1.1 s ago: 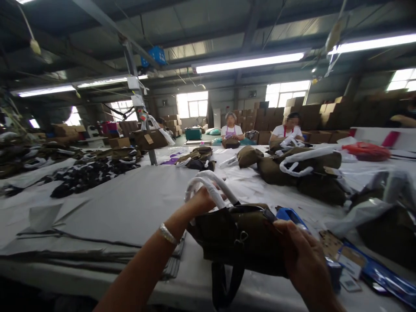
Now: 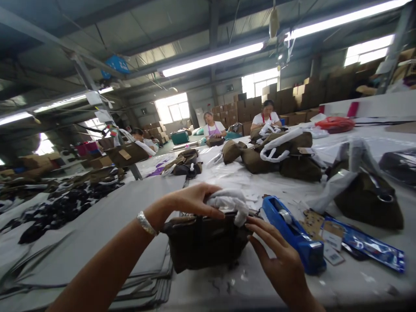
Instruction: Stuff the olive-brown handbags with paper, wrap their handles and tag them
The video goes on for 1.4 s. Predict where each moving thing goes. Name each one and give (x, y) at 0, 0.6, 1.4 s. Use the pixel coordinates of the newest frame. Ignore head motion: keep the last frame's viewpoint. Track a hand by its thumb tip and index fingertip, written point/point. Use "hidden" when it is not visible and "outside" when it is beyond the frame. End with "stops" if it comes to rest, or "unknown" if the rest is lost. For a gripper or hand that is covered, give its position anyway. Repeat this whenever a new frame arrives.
olive-brown handbag with white-wrapped handles: (207, 240) (193, 235) (196, 240)
left hand: (223, 218)/(222, 206) (190, 223)/(184, 211) (182, 211)/(173, 208)
right hand: (251, 237)/(246, 227) (216, 221)/(212, 206) (215, 239)/(213, 224)

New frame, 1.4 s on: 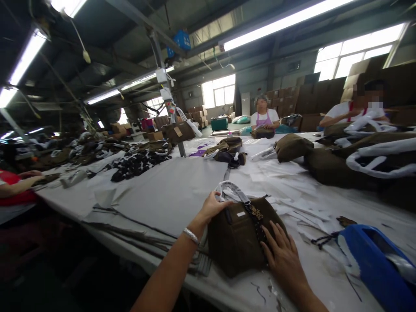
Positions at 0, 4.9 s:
olive-brown handbag with white-wrapped handles: (242, 236) (284, 261)
left hand: (231, 201)/(221, 194) (281, 289)/(287, 286)
right hand: (264, 244)/(263, 227) (250, 232)/(259, 244)

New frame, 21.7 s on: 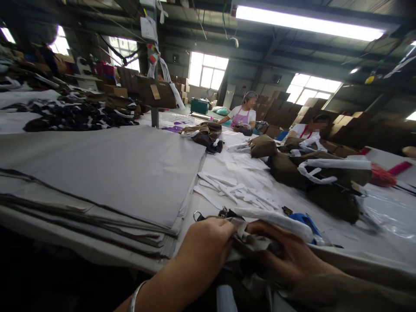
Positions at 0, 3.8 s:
olive-brown handbag with white-wrapped handles: (260, 273) (247, 259)
left hand: (229, 238)/(236, 239) (215, 220)/(215, 208)

